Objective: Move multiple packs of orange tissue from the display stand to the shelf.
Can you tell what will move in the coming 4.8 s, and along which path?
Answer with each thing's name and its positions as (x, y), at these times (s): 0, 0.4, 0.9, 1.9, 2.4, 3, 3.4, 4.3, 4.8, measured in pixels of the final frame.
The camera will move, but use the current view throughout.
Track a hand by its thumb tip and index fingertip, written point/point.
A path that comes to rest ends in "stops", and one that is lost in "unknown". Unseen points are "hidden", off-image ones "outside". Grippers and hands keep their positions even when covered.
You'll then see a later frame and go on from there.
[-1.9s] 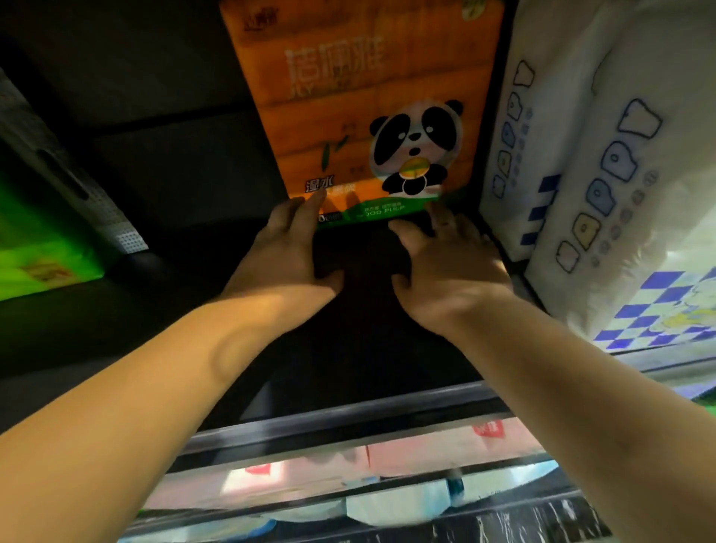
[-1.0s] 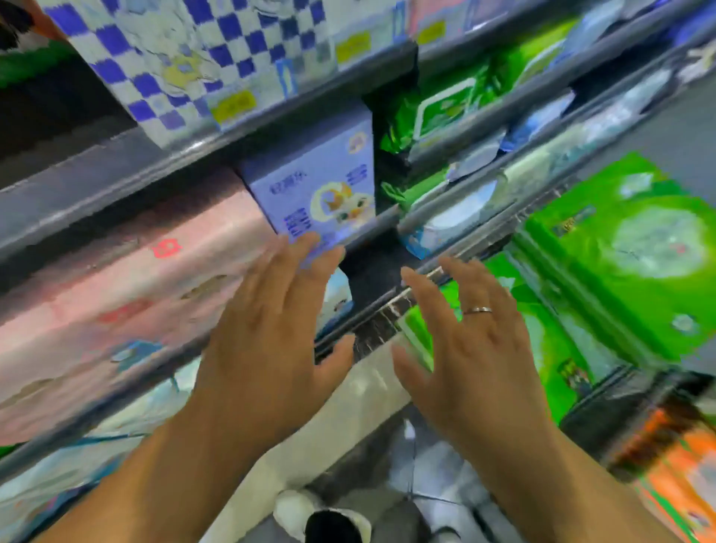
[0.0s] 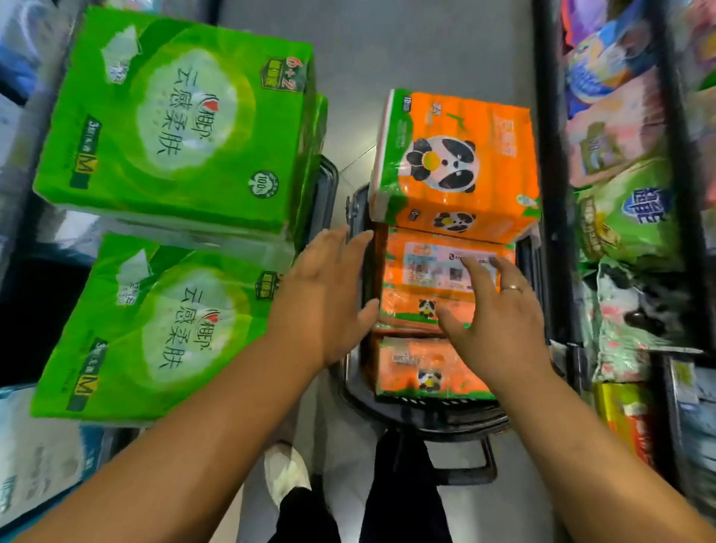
orange panda tissue pack: (461, 166) (466, 150) (463, 180) (463, 274) (421, 310) outside hidden hidden hidden
left hand: (377, 297)/(360, 230) (420, 186)/(386, 149) (423, 235)/(381, 194) (433, 260)/(412, 206) (369, 322)/(330, 278) unknown
right hand: (441, 303)/(468, 252) (483, 201)/(523, 164) (481, 226)/(520, 199) (479, 302)/(510, 306) (445, 321)/(479, 292) outside unknown

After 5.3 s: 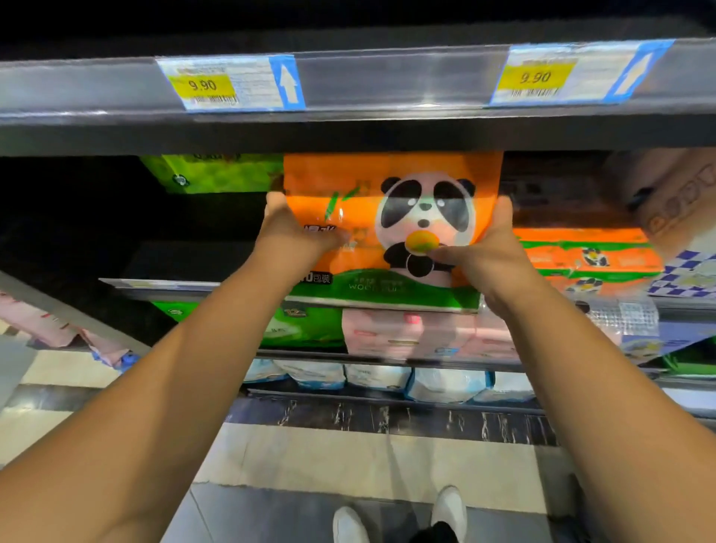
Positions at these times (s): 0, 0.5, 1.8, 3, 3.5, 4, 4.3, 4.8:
orange panda tissue pack: (576, 235) (576, 235) (576, 235) (576, 235) (558, 219) (534, 203) (564, 202) (568, 149)
orange panda tissue pack: (389, 218) (391, 201) (399, 141) (415, 141) (443, 135) stops
left hand: (350, 225)/(305, 197) (358, 227)/(310, 183) (367, 166)/(326, 130) (405, 197)/(389, 151) unknown
right hand: (425, 248)/(470, 201) (414, 231)/(452, 206) (405, 212)/(407, 172) (431, 246)/(423, 249) (466, 264)/(458, 240) (547, 240)/(582, 226) (555, 260)/(617, 225) (568, 186)/(622, 137)

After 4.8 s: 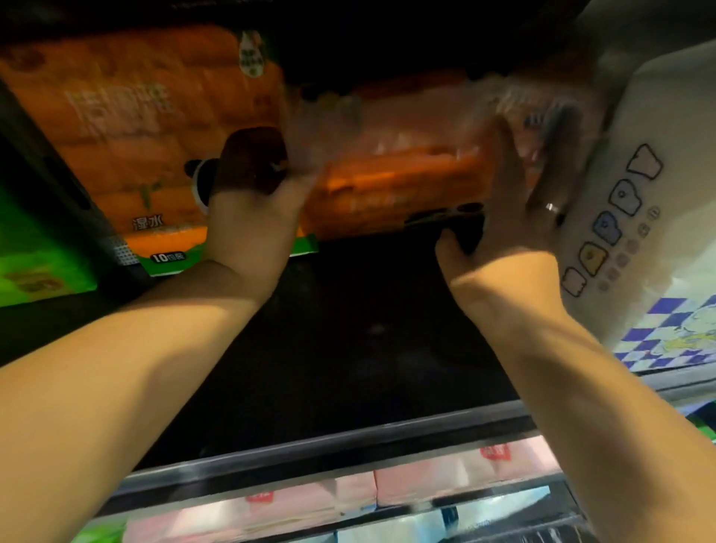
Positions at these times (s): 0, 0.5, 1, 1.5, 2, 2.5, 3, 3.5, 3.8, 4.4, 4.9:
orange panda tissue pack: (414, 162) (400, 134) (395, 122) (390, 122) (421, 144) stops
left hand: (317, 152)/(297, 136) (313, 130)/(290, 126) (315, 231)/(307, 162) (333, 218)/(304, 158) (353, 317)/(353, 221) outside unknown
right hand: (441, 224)/(492, 136) (428, 206)/(431, 139) (408, 213)/(417, 128) (417, 220)/(441, 139) (438, 308)/(458, 278) outside unknown

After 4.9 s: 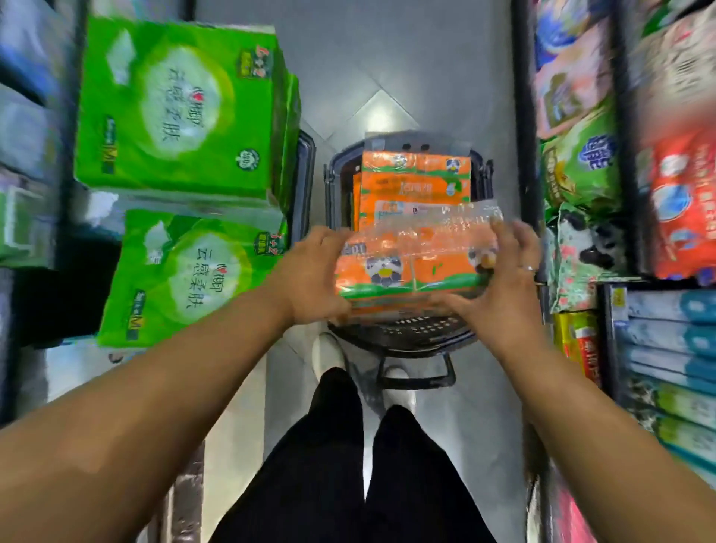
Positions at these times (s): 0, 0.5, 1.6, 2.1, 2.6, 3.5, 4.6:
orange panda tissue pack: (414, 269) (290, 452) hidden hidden hidden hidden hidden
left hand: (351, 305)/(349, 234) outside/(118, 344) unknown
right hand: (434, 292)/(494, 219) (378, 429)/(367, 295) unknown

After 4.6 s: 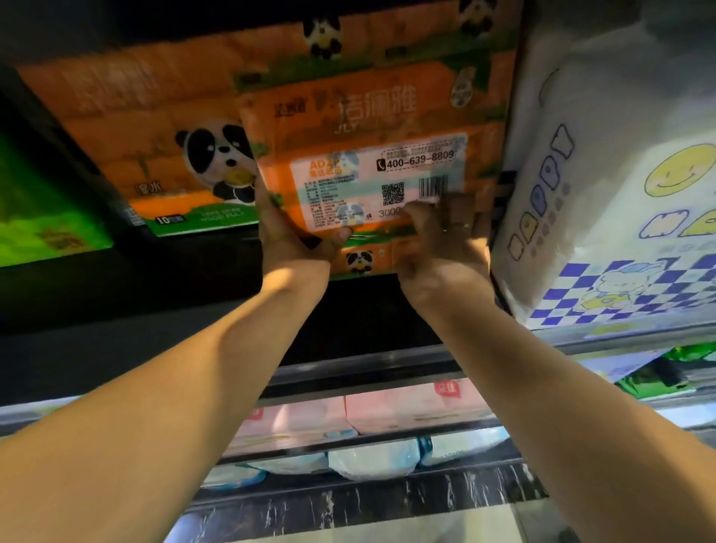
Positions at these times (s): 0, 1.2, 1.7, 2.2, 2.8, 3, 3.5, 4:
orange panda tissue pack: (380, 146) (375, 133) (381, 182) stops
left hand: (339, 232)/(264, 171) (328, 256)/(270, 177) (354, 424)/(337, 299) outside unknown
right hand: (403, 256)/(406, 251) (403, 276)/(421, 252) (471, 475)/(505, 370) outside unknown

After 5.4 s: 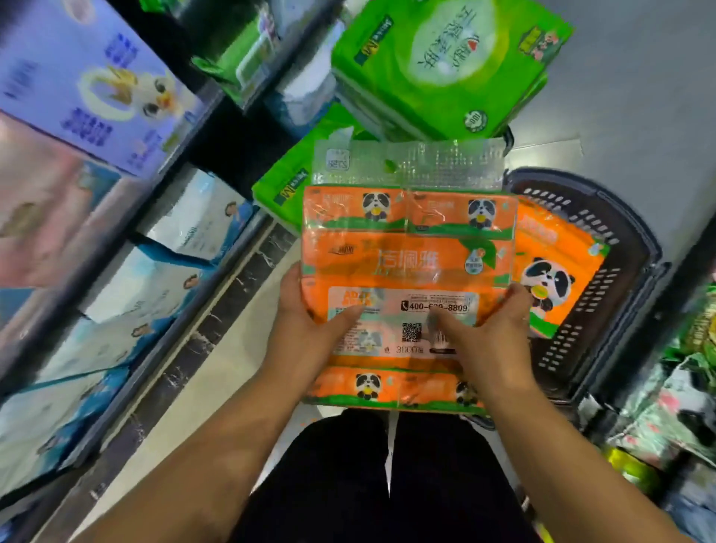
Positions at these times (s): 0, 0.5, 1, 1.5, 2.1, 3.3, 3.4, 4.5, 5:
orange panda tissue pack: (405, 297) (4, 382) outside hidden hidden hidden hidden outside outside
left hand: (352, 307)/(306, 261) outside outside unknown
right hand: (422, 309)/(484, 281) (112, 353)/(192, 275) outside unknown

